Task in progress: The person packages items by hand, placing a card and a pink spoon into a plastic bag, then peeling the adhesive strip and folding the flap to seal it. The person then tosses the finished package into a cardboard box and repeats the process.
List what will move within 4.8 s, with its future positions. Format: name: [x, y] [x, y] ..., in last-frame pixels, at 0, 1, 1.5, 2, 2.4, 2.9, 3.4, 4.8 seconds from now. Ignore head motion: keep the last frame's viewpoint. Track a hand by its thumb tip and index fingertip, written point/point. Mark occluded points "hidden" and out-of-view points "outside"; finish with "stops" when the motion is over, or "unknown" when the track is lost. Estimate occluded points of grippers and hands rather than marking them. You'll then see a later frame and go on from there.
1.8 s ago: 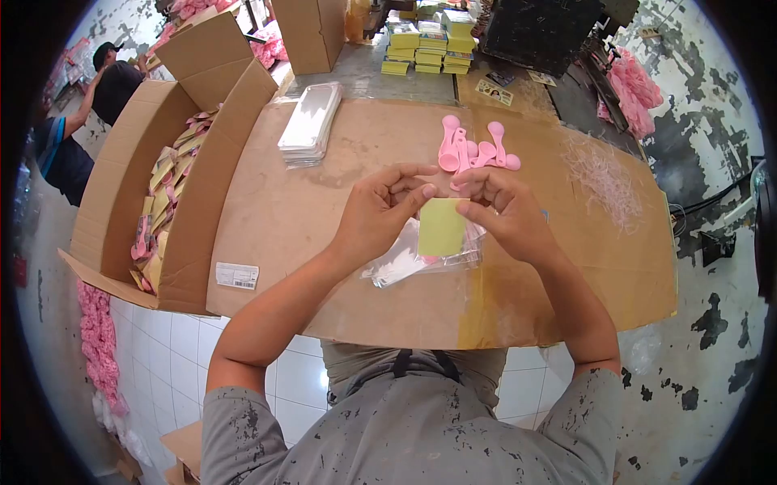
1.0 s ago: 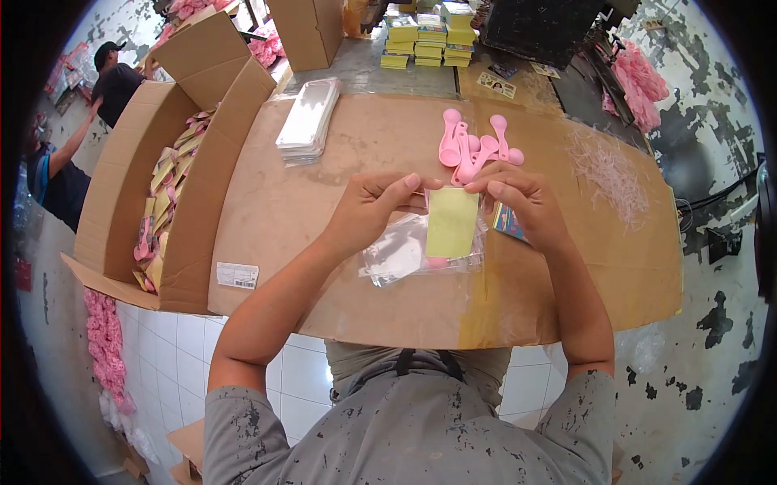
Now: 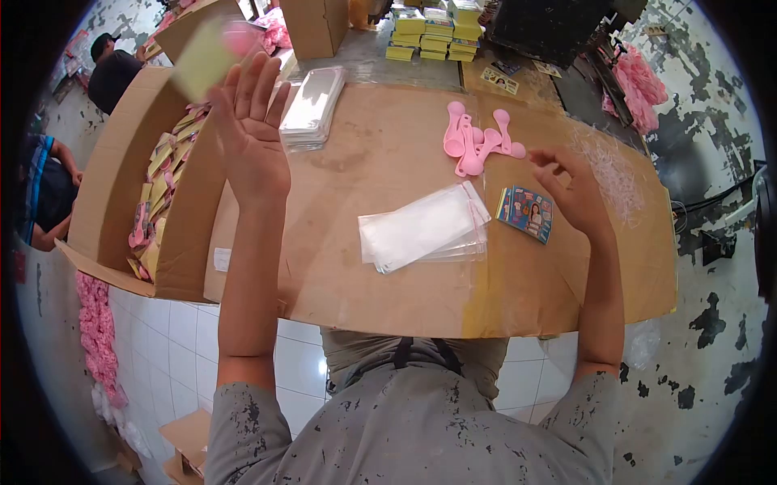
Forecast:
clear plastic bag: [425, 227] [423, 224] [419, 217] [430, 223] [429, 224] [422, 219] [422, 225] [448, 233]
blue picture card with yellow back: [526, 213] [471, 223] [475, 228] [491, 198] [450, 197] [421, 212] [426, 219] [444, 239]
pink plastic spoon: [509, 149] [509, 149] [509, 149] [509, 149] [509, 149] [503, 152] [494, 189] [443, 280]
left hand: [266, 85]/[283, 67] [430, 194]/[430, 186] [415, 163]/[417, 155] [446, 198]/[445, 174] [448, 202]/[452, 179] [441, 192]/[448, 179] [445, 197]/[450, 184] [449, 207]/[461, 171]
right hand: [536, 177]/[532, 155] [481, 231]/[477, 219] [475, 228]/[468, 214] [490, 198]/[490, 170] [481, 206]/[478, 187] [514, 135]/[510, 131] [512, 189]/[500, 181] [494, 159]/[499, 147]

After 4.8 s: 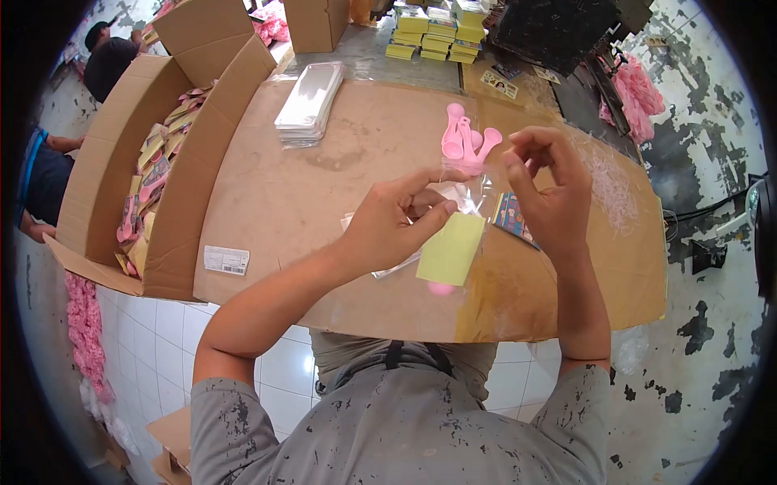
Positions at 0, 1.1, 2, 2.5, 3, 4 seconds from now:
clear plastic bag: [453, 241] [455, 231] [461, 229] [460, 232] [459, 224] hidden
blue picture card with yellow back: [450, 249] [454, 234] [461, 230] [460, 232] [459, 221] hidden
pink plastic spoon: [441, 286] [454, 268] [461, 259] [460, 266] [461, 256] hidden
clear plastic bag: hidden [403, 254] [403, 254] [403, 254] [403, 254] [432, 230]
left hand: [450, 212]/[463, 176] [451, 198]/[457, 181] [446, 206]/[460, 197] [446, 202]/[459, 197] [446, 197]/[461, 186] [430, 203]/[425, 192]
right hand: [498, 166]/[504, 154] [590, 187]/[595, 163] [492, 208]/[484, 197] [491, 215]/[483, 202] [482, 222]/[472, 199] [537, 212]/[543, 199]

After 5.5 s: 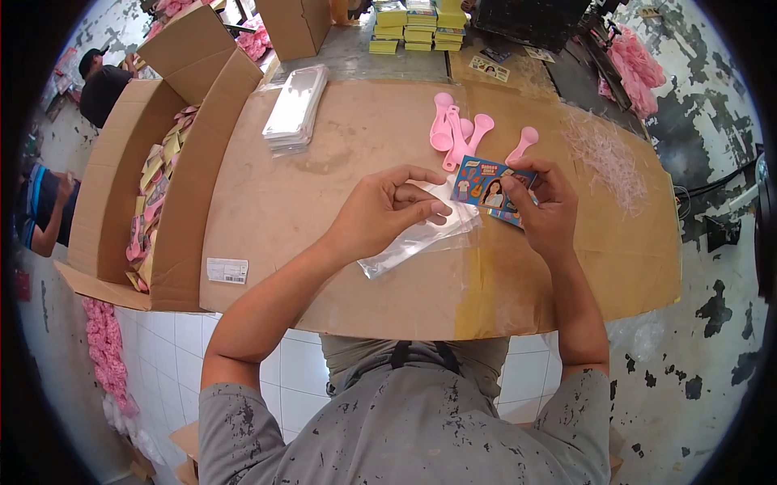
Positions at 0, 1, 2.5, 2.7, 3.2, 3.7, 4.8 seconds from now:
clear plastic bag: [419, 230] [411, 238] [420, 244] [421, 244] [418, 243] [410, 231] [435, 253]
blue picture card with yellow back: [493, 186] [468, 214] [424, 235] [424, 236] [422, 236] [413, 221] [435, 263]
pink plastic spoon: [523, 144] [523, 144] [523, 144] [517, 153] [501, 174] [486, 195] [436, 251]
left hand: [437, 205]/[441, 183] [441, 216]/[448, 182] [436, 218]/[440, 206] [437, 220]/[440, 207] [437, 215]/[442, 201] [426, 194]/[435, 180] [449, 232]/[462, 224]
right hand: [506, 182]/[510, 165] [480, 204]/[478, 182] [447, 348]/[433, 340] [413, 369]/[404, 353] [442, 359]/[429, 341] [496, 204]/[488, 190] [503, 195]/[431, 184]

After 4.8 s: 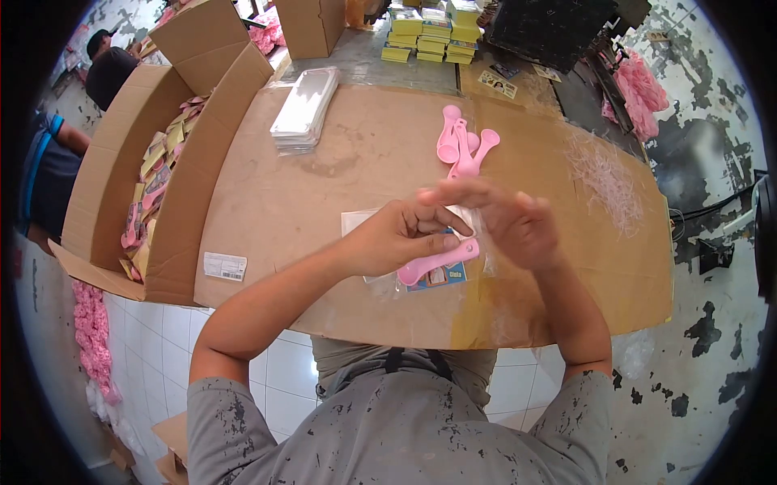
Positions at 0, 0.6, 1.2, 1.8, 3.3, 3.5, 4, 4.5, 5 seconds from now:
clear plastic bag: [437, 263] [461, 238] [439, 244] [430, 259] [444, 233] [447, 229] [456, 234] [452, 225] [227, 56]
blue picture card with yellow back: [438, 273] [464, 246] [436, 253] [427, 266] [444, 233] [447, 229] [456, 234] [452, 222] [215, 60]
pink plastic spoon: [438, 261] [456, 262] [426, 286] [396, 291] [438, 269] [438, 259] [447, 269] [446, 262] [269, 41]
left hand: [454, 244]/[466, 237] [455, 243]/[474, 206] [441, 209]/[459, 184] [444, 232]/[454, 187] [433, 194]/[445, 183] [439, 203]/[449, 186] [433, 208]/[449, 196] [431, 199]/[445, 185] [237, 102]/[257, 79]
right hand: [512, 212]/[442, 197] [477, 206]/[476, 193] [471, 180]/[472, 158] [481, 170]/[483, 160] [465, 217]/[457, 192] [471, 209]/[465, 194] [489, 210]/[478, 203] [473, 219]/[465, 194] [529, 188]/[528, 164]

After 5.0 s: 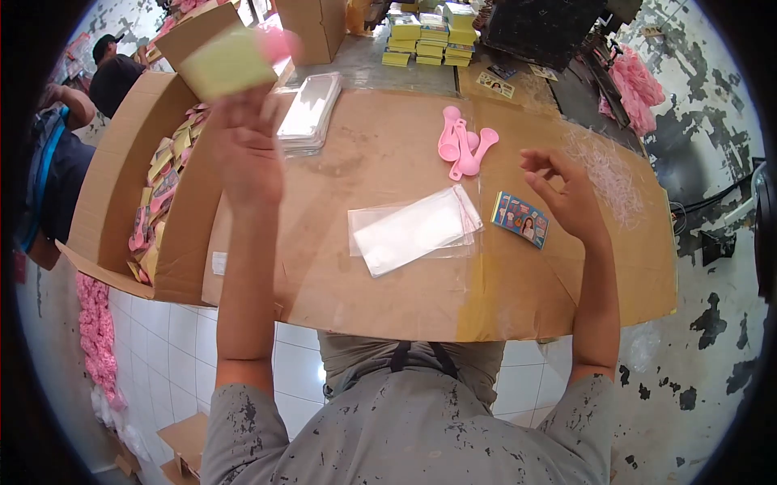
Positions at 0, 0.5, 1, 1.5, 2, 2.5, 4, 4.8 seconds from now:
clear plastic bag: [416, 230] [426, 236] [415, 229] [416, 228] [423, 230] [419, 224] [460, 194] [444, 222]
blue picture card with yellow back: [521, 219] [526, 212] [473, 230] [482, 170] [457, 185] [420, 210] hidden [432, 230]
pink plastic spoon: [482, 147] [482, 147] [482, 147] [482, 147] [482, 147] [484, 167] [462, 214] hidden
left hand: [248, 104]/[267, 82] [434, 214]/[435, 193] [427, 191]/[423, 181] [434, 197]/[432, 170] [441, 206]/[446, 176] [437, 197]/[442, 185] [440, 215]/[456, 166] [438, 192]/[447, 174]
right hand: [527, 180]/[525, 158] [533, 216]/[535, 202] [478, 230]/[472, 217] [495, 177]/[493, 151] [484, 190]/[482, 165] [502, 171]/[492, 158] [496, 184]/[486, 173] [486, 152]/[487, 139]

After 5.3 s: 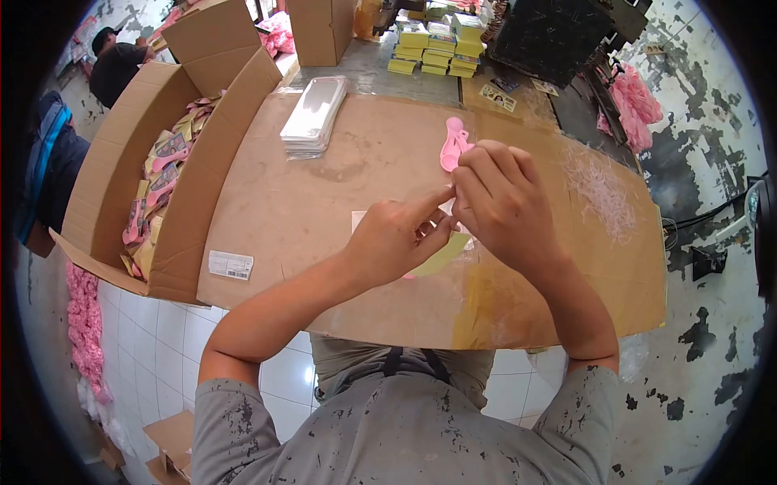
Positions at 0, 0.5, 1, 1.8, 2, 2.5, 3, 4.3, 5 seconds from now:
clear plastic bag: [442, 250] [437, 224] [451, 232] [459, 234] [457, 235] [456, 221] [155, 133] hidden hidden
blue picture card with yellow back: [442, 255] [437, 226] [451, 233] [459, 234] [458, 234] [457, 218] [155, 138] hidden hidden
pink plastic spoon: hidden [423, 261] [436, 264] [443, 265] [444, 266] [447, 252] [157, 104] hidden hidden
clear plastic bag: [408, 255] [408, 255] [408, 255] [408, 255] [408, 255] [408, 255] [408, 255] [417, 215] [424, 244]
blue picture card with yellow back: [511, 228] [511, 228] [511, 228] [511, 228] [511, 228] [511, 228] [511, 228] [481, 216] [468, 213]
left hand: [447, 222]/[452, 188] [428, 186]/[435, 168] [442, 192]/[450, 182] [441, 205]/[451, 198] [441, 207]/[450, 200] [441, 196]/[450, 183] [282, 113]/[313, 95] [427, 193]/[428, 186] [447, 224]/[453, 205]
right hand: [463, 191]/[465, 180] [623, 210]/[623, 187] [472, 220]/[467, 200] [488, 210]/[477, 204] [483, 215]/[473, 206] [476, 221]/[467, 201] [534, 213]/[534, 193] [487, 214]/[482, 201] [486, 201]/[482, 188]

